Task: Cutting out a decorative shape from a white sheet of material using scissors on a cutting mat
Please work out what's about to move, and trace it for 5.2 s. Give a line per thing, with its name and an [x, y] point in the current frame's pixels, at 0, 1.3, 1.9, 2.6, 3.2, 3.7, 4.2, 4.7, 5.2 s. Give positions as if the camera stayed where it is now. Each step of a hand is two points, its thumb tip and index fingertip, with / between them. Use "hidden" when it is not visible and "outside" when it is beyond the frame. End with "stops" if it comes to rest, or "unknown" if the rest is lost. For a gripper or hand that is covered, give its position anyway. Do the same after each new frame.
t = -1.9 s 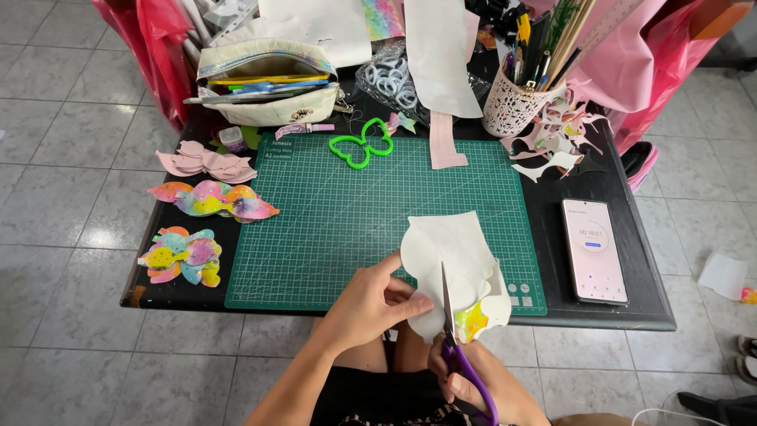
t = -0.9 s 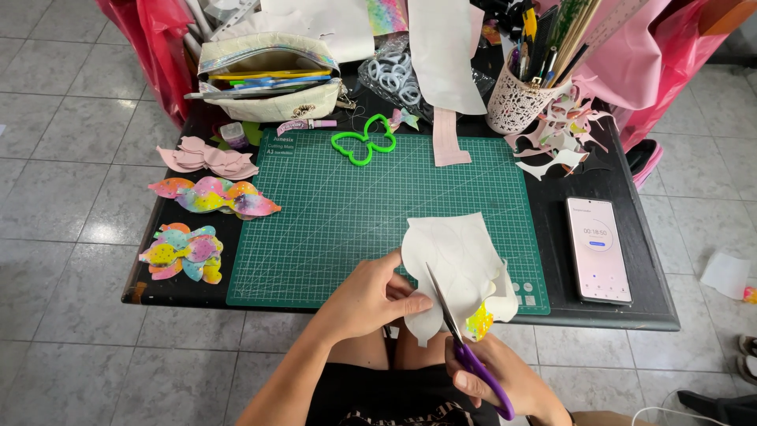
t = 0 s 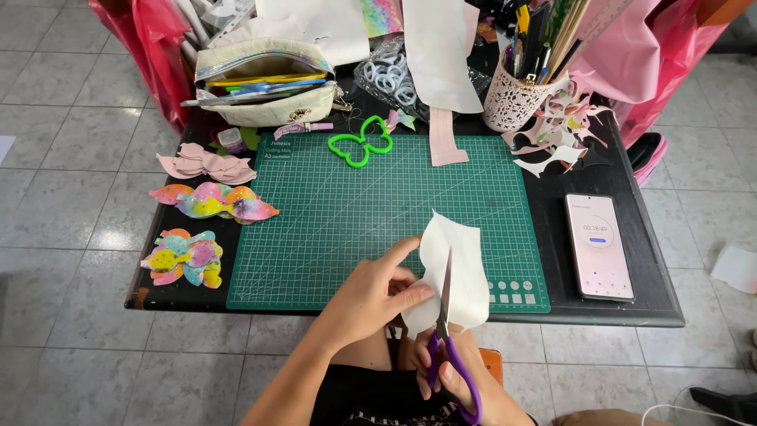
purple-handled scissors: [444, 331] [443, 341] [445, 342] [450, 349] [455, 346] [457, 342] [443, 344] stops
white sheet with colorful reverse: [453, 272] [460, 283] [469, 277] [482, 277] [481, 276] [469, 269] [454, 264] [444, 262] [445, 262]
left hand: [431, 292]/[425, 240] [425, 306]/[440, 269] [421, 313]/[450, 276] [417, 320]/[453, 279] [416, 323]/[452, 278] [421, 315]/[446, 270] [427, 316]/[438, 255] [421, 296]/[425, 246] [422, 301]/[426, 248]
right hand: [441, 367]/[430, 372] [438, 375]/[448, 377] [449, 386]/[447, 379] [451, 390]/[466, 383] [452, 389]/[471, 379] [449, 383]/[478, 375] [430, 377]/[430, 380] [421, 370]/[429, 384] [427, 374]/[442, 392]

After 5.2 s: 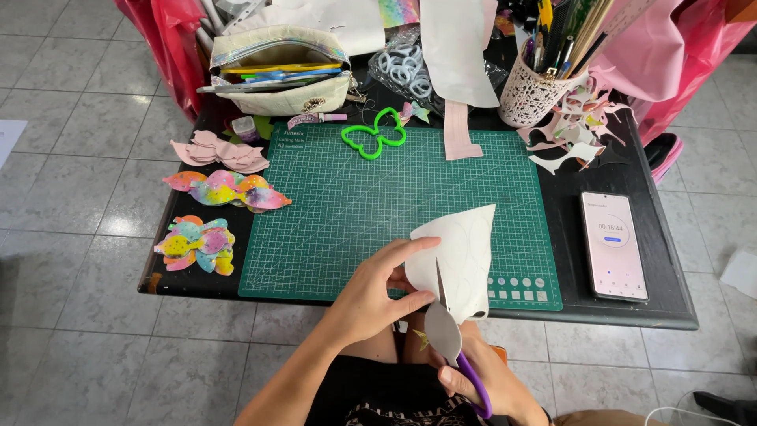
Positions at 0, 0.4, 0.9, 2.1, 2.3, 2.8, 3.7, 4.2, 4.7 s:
purple-handled scissors: [454, 346] [454, 346] [454, 343] [446, 324] [447, 326] [446, 325] [453, 326] [457, 326] [460, 326]
white sheet with colorful reverse: [458, 258] [458, 258] [455, 257] [460, 248] [465, 252] [456, 244] [464, 253] [472, 258] [474, 262]
left hand: [433, 296]/[439, 243] [435, 297]/[441, 244] [433, 293]/[424, 230] [430, 279]/[435, 256] [431, 277]/[439, 257] [430, 277]/[441, 259] [429, 280]/[440, 281] [436, 288]/[443, 297] [432, 287]/[438, 300]
right hand: [438, 370]/[450, 387] [437, 371]/[451, 384] [435, 367]/[453, 387] [436, 355]/[422, 357] [436, 356]/[426, 359] [435, 347]/[424, 356] [447, 355]/[439, 364] [453, 359]/[438, 362] [447, 360]/[447, 376]

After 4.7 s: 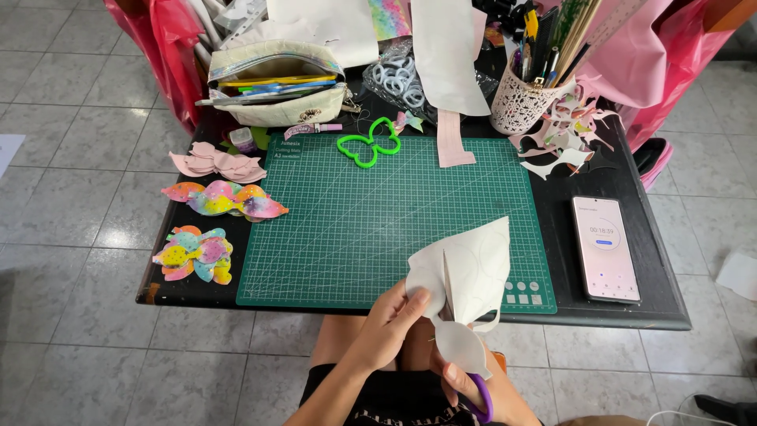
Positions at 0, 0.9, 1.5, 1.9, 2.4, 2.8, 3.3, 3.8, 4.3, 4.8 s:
white sheet with colorful reverse: [467, 267] [479, 276] [479, 284] [482, 283] [483, 286] [482, 291] [485, 295] [478, 297] [483, 304] [481, 307]
left hand: [426, 293]/[433, 307] [435, 294]/[443, 297] [435, 289]/[432, 303] [440, 290]/[432, 310] [438, 291]/[439, 308] [441, 294]/[435, 315] [435, 289]/[423, 317] [436, 291]/[417, 320] [436, 297]/[426, 323] [438, 300]/[419, 328]
right hand: [442, 365]/[443, 382] [449, 363]/[441, 376] [434, 366]/[422, 376] [442, 368]/[428, 391] [441, 368]/[435, 382] [447, 369]/[440, 382] [444, 370]/[450, 378] [447, 372]/[453, 372] [448, 376]/[463, 374] [455, 374]/[464, 374]

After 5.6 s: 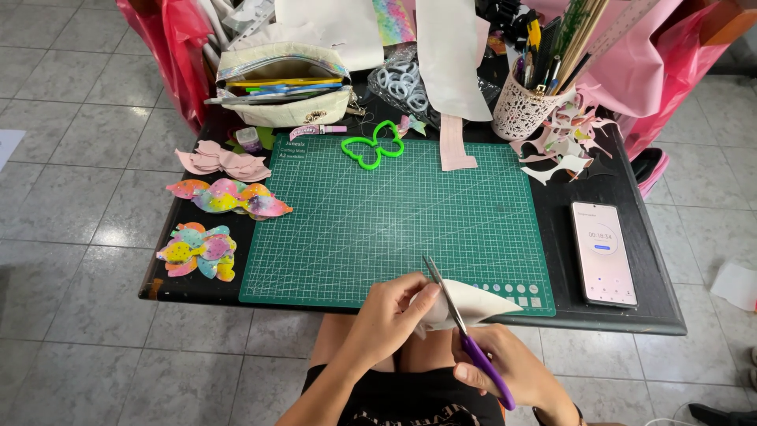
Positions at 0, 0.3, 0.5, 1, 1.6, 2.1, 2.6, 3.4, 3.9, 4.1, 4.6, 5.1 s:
purple-handled scissors: [465, 334] [450, 331] [445, 328] [445, 327] [463, 251] [467, 199] [468, 205] [487, 201] [497, 201] [505, 240] [514, 288] [517, 311]
white sheet with colorful reverse: [477, 303] [478, 299] [480, 299] [478, 298] [491, 227] [422, 236] [417, 230] [445, 227] [422, 208] stops
bow-shaped rainbow cutout with white back: hidden hidden hidden hidden [451, 236] [447, 176] [434, 177] [426, 186] [421, 199] [373, 228] [210, 246] [214, 239]
left hand: [439, 290]/[434, 311] [443, 293]/[440, 316] [442, 293]/[434, 320] [440, 292]/[429, 321] [457, 223]/[456, 226] [464, 157]/[464, 159] [453, 157]/[455, 162] [452, 173]/[455, 175] [436, 186]/[438, 184] [368, 222]/[372, 213] [235, 243]/[220, 230] [366, 207]/[360, 192]
right hand: [452, 370]/[470, 372] [444, 362]/[440, 369] [435, 357]/[425, 361] [429, 352]/[429, 364] [437, 285]/[435, 294] [438, 219]/[438, 235] [452, 233]/[455, 243] [479, 248]/[503, 233] [479, 250]/[501, 245] [484, 277]/[501, 277] [487, 312]/[506, 322] [484, 330]/[503, 342]

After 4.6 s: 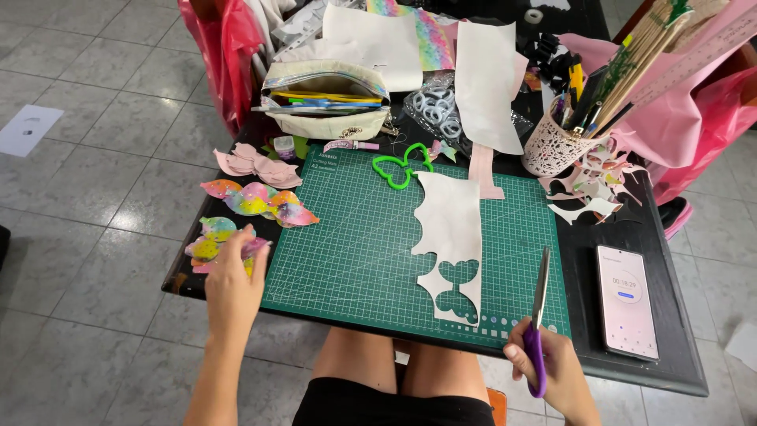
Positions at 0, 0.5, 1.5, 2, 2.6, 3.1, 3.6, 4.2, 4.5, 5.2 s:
purple-handled scissors: [535, 324] [535, 348] [526, 346] [539, 287] [477, 358] [476, 341] [477, 341] [481, 345] [483, 344] [490, 340]
white sheet with colorful reverse: [451, 237] [451, 237] [451, 230] [450, 280] [458, 278] [459, 278] [459, 278] [463, 279] [468, 274] [466, 281]
left hand: [262, 247]/[248, 233] [393, 226]/[389, 210] [444, 214]/[447, 207] [459, 293]/[458, 289] [468, 288]/[462, 284] [470, 295]/[465, 291] [470, 295]/[464, 290] [472, 293]/[470, 286] [472, 292]/[467, 291] [481, 306]/[465, 290]
right hand: [505, 346]/[522, 358] [499, 364]/[517, 379] [494, 365]/[501, 377] [485, 304]/[513, 312] [464, 392]/[456, 385] [457, 374]/[458, 371] [458, 374]/[463, 374] [460, 375]/[466, 381] [463, 374]/[467, 380] [471, 366]/[471, 374]

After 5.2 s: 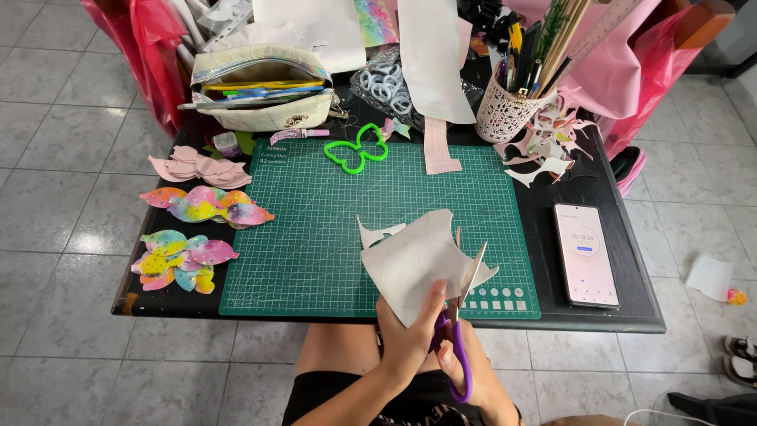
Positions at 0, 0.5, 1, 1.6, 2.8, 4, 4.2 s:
left hand: [442, 285]/[427, 270] [438, 285]/[416, 283] [436, 284]/[426, 279] [436, 286]/[429, 278] [439, 282]/[431, 268] [439, 289]/[434, 280] [438, 289]/[430, 278]
right hand: [437, 346]/[442, 353] [438, 346]/[428, 355] [446, 353]/[439, 357] [451, 349]/[449, 356] stops

